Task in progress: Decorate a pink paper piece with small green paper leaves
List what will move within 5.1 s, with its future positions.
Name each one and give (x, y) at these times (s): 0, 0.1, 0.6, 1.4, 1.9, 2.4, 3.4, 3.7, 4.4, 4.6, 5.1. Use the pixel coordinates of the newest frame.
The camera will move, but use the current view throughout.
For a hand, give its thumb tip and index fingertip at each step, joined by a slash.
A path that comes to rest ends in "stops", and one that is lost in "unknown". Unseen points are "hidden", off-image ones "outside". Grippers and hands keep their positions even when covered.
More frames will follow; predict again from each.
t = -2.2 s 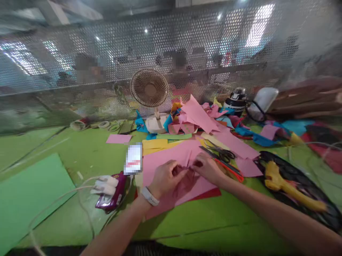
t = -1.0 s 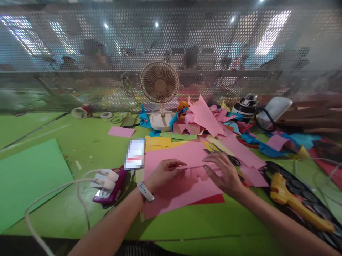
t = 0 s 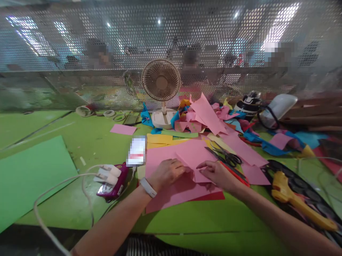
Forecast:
right hand: (201, 170)/(197, 168) (202, 170)/(199, 169) (198, 171)/(193, 170) (198, 169)/(193, 168) (197, 179)/(189, 171) (194, 179)/(188, 171) (195, 178)/(189, 171) (198, 177)/(190, 171) stops

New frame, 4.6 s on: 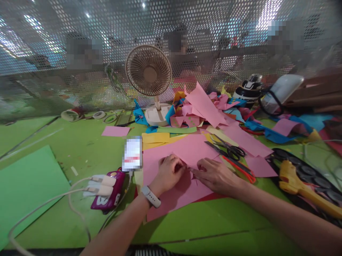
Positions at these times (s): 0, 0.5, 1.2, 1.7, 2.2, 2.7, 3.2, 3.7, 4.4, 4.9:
right hand: (200, 176)/(191, 171) (200, 175)/(192, 171) (199, 179)/(193, 174) (196, 180)/(191, 172) (197, 183)/(191, 173) (196, 183)/(190, 174) (196, 183)/(191, 173) (195, 182)/(190, 173) (196, 176)/(189, 169) (187, 172)/(196, 171)

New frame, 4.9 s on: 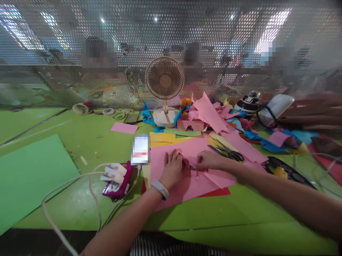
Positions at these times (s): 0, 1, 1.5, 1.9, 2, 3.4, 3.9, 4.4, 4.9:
folded pink paper piece: (191, 166) (194, 167) (193, 167) (193, 165) (194, 164) (186, 161) (185, 160) (183, 156) (181, 154)
right hand: (192, 168)/(200, 169) (197, 169)/(199, 170) (197, 169)/(200, 170) (196, 166)/(199, 167) (196, 163)/(199, 167) (197, 172)/(187, 170) (195, 174)/(188, 173) (194, 174)/(188, 171) (195, 165)/(193, 169)

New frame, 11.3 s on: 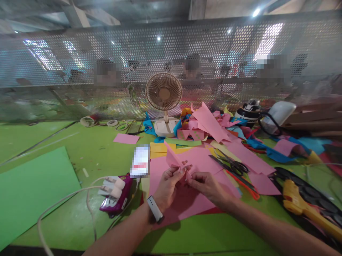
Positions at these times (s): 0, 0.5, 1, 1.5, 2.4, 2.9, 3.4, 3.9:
folded pink paper piece: (177, 162) (178, 162) (184, 160) (184, 160) (183, 156) (191, 164) (187, 164) (180, 160)
left hand: (185, 170)/(185, 167) (186, 171)/(187, 166) (194, 176)/(189, 178) (192, 175)/(191, 180) (189, 173)/(190, 177) (189, 172)/(188, 169) (187, 168)/(191, 171) (181, 165)/(184, 166)
right hand: (189, 180)/(189, 187) (192, 178)/(191, 184) (196, 173)/(194, 178) (195, 173)/(196, 179) (194, 174)/(196, 182) (201, 166)/(202, 171) (196, 171)/(195, 179) (197, 171)/(195, 181)

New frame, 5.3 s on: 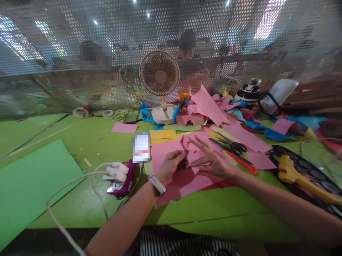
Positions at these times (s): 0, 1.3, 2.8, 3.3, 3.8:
left hand: (188, 152)/(187, 158) (192, 157)/(194, 157) (191, 154)/(193, 154) (188, 152)/(191, 152) (188, 153)/(190, 151)
right hand: (196, 172)/(189, 166) (196, 159)/(196, 163) (196, 161)/(193, 160) (202, 151)/(201, 148) (194, 156)/(190, 160)

